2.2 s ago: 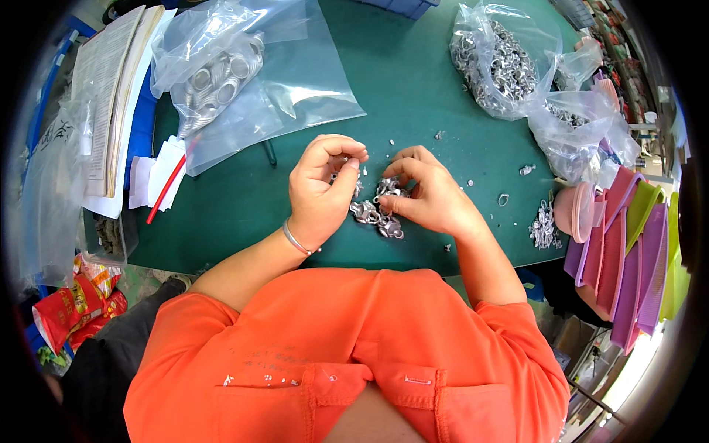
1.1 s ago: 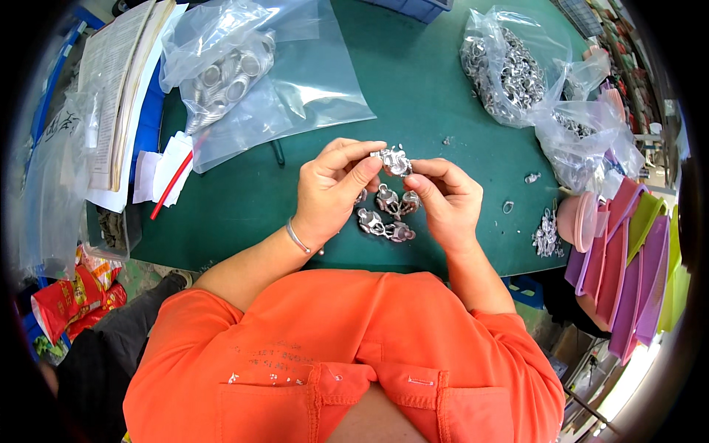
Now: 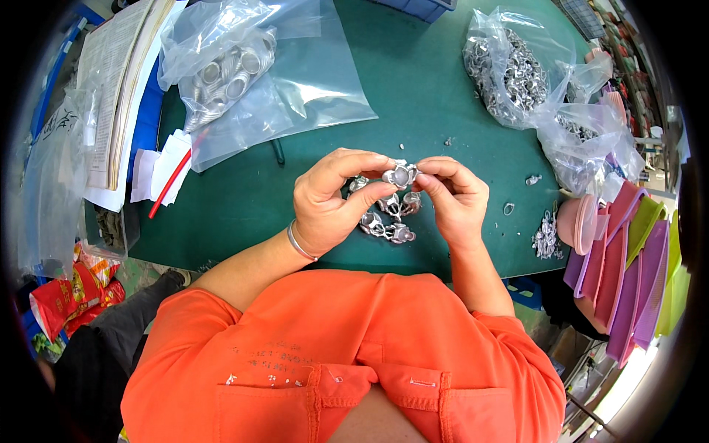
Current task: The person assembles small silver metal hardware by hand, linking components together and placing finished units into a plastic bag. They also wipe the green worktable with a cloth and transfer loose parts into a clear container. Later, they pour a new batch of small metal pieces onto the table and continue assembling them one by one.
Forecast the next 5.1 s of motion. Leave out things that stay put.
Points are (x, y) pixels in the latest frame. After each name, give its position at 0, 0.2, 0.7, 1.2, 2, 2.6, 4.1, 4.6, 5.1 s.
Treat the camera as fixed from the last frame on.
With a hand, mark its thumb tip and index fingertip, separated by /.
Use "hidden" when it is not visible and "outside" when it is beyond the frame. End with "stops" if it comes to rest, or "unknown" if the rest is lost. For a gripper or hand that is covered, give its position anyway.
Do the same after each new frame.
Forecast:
silver metal casting: (411, 203) (411, 203) (411, 203) (411, 203) (408, 197) (407, 193) (417, 163) (405, 176) (401, 179)
left hand: (388, 186)/(384, 160) (380, 174)/(381, 157) (376, 172)/(380, 162) (377, 176)/(377, 166) (381, 169)/(381, 154) (405, 208)/(405, 172) (397, 171)/(395, 154) (381, 172)/(390, 165) (389, 189)/(396, 168)
right hand: (421, 176)/(421, 168) (426, 174)/(426, 166) (426, 180)/(433, 169) (412, 175)/(414, 161) (406, 232)/(398, 177) (398, 210)/(403, 186) (434, 173)/(437, 169) (420, 184)/(421, 176) (418, 183)/(421, 177)

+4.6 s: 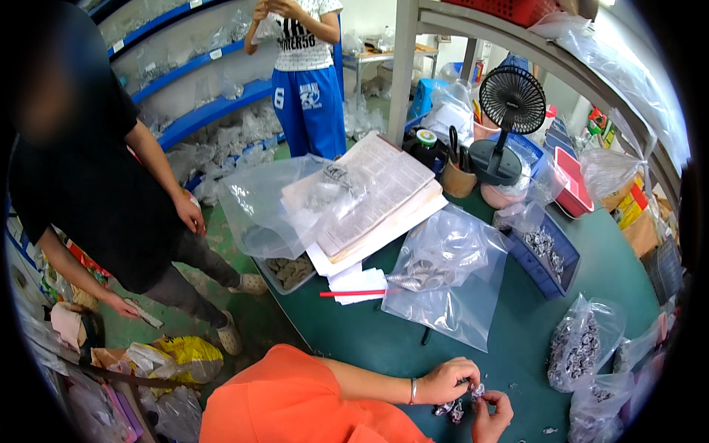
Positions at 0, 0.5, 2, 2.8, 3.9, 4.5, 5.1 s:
left hand: (467, 382)/(476, 380) (462, 395)/(475, 385) (469, 396)/(477, 384) (469, 400)/(481, 392) (465, 390)/(475, 379) stops

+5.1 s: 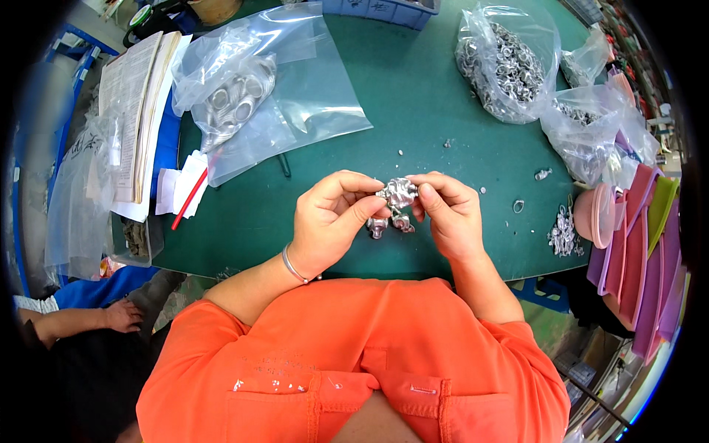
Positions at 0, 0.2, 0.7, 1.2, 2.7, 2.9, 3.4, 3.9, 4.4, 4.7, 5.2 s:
silver metal casting: (399, 193) (402, 197) (412, 193) (412, 185) (402, 205) (399, 198) (389, 194) hidden hidden hidden hidden
silver metal casting: (402, 223) (402, 223) (402, 223) (402, 223) (402, 223) (402, 223) (402, 223) (402, 223) (402, 193) (383, 179) (392, 189)
left hand: (376, 200)/(379, 186) (378, 206)/(382, 193) (391, 205)/(389, 195) (392, 191)/(388, 179) (389, 218)/(386, 195) (386, 214)/(386, 186) (378, 210)/(374, 180) (361, 194)/(360, 165) (392, 215)/(385, 178) (376, 195)/(373, 170) (377, 203)/(377, 180)
right hand: (424, 186)/(408, 184) (425, 187)/(411, 183) (429, 197)/(433, 188) (434, 178)/(436, 177) (422, 203)/(428, 193) (425, 202)/(435, 181) (416, 196)/(420, 192) (412, 190)/(417, 172) (411, 178)/(413, 175) (408, 178)/(396, 173) (412, 197)/(413, 181)

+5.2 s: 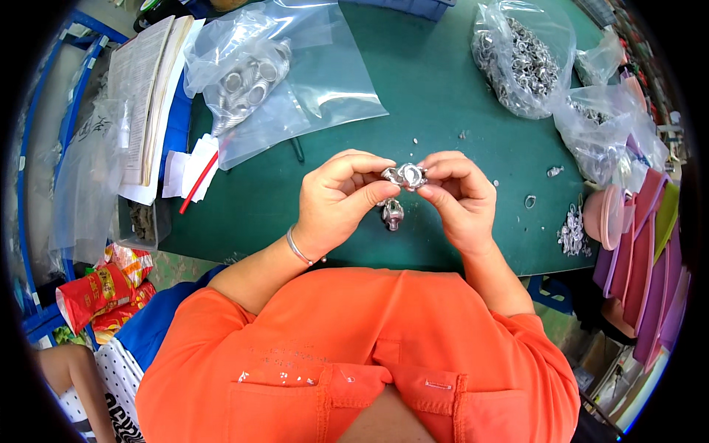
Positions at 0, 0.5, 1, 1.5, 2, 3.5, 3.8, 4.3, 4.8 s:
silver metal casting: (408, 176) (413, 175) (414, 181) (412, 179) (431, 155) hidden hidden hidden hidden
silver metal casting: (391, 214) (391, 214) (391, 214) (391, 214) (391, 214) (410, 187) (413, 189) (408, 185) (409, 184)
right hand: (427, 185)/(428, 169) (438, 167)/(426, 167) (436, 175)/(432, 171) (436, 184)/(443, 165) (474, 148)/(474, 147) (437, 189)/(437, 179) (438, 188)/(442, 178) (434, 186)/(434, 170) (438, 185)/(435, 177)

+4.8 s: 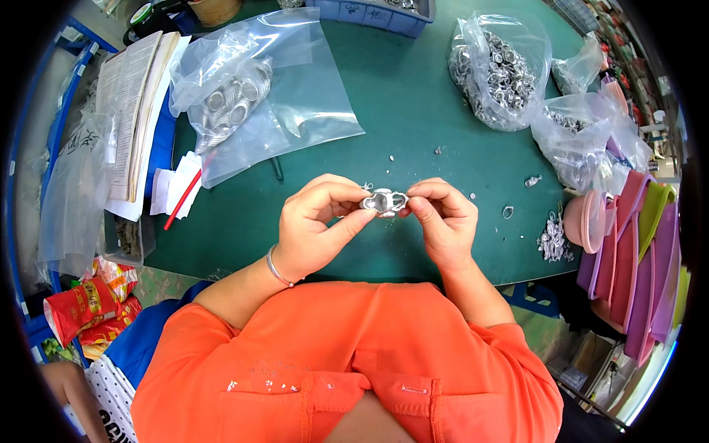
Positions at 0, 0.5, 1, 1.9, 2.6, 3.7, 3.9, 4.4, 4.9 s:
silver metal casting: hidden hidden (353, 195) (381, 196) (381, 195) (380, 201) (381, 199) (382, 200) hidden
left hand: (370, 214)/(369, 198) (368, 202)/(370, 190) (335, 193)/(337, 178) (375, 218)/(372, 196) (356, 200)/(364, 188) (360, 210)/(360, 196) (357, 208)/(362, 193) (359, 206)/(363, 192) (363, 238)/(369, 215)
right hand: (413, 201)/(410, 194) (393, 199)/(397, 194) (416, 20)/(406, 19) (393, 202)/(391, 192) (406, 195)/(401, 191) (398, 211)/(407, 186) (399, 212)/(412, 182) (401, 207)/(405, 200) (458, 131)/(458, 118)

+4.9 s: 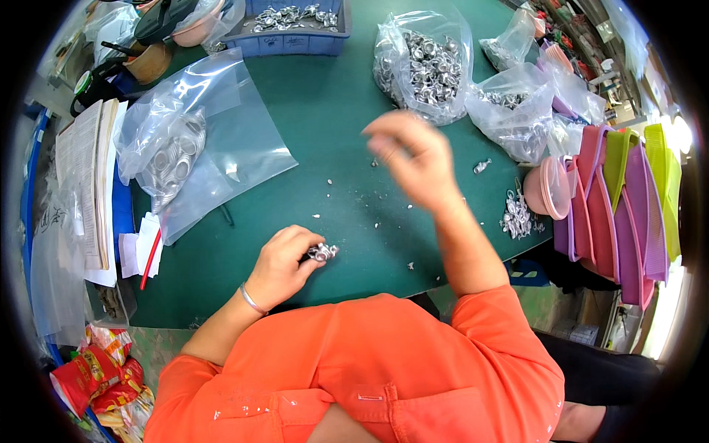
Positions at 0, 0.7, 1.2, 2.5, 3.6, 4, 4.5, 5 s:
silver metal casting: (321, 253) (321, 224) (318, 222) (372, 222) (372, 224) (385, 234) (401, 246) (389, 246)
small labeled clear bag of metal parts: hidden hidden hidden outside outside outside outside (599, 421)
left hand: (320, 263)/(319, 241) (303, 226)/(309, 215) (313, 245)/(302, 212) (353, 213)/(352, 199) (352, 217)/(353, 204) (365, 225)/(364, 212) (383, 237)/(381, 223) (370, 234)/(373, 221)
right hand: (383, 143)/(380, 130) (337, 232)/(328, 209) (318, 235)/(320, 212) (415, 258)/(419, 253) outside outside outside (578, 441)/(588, 425)

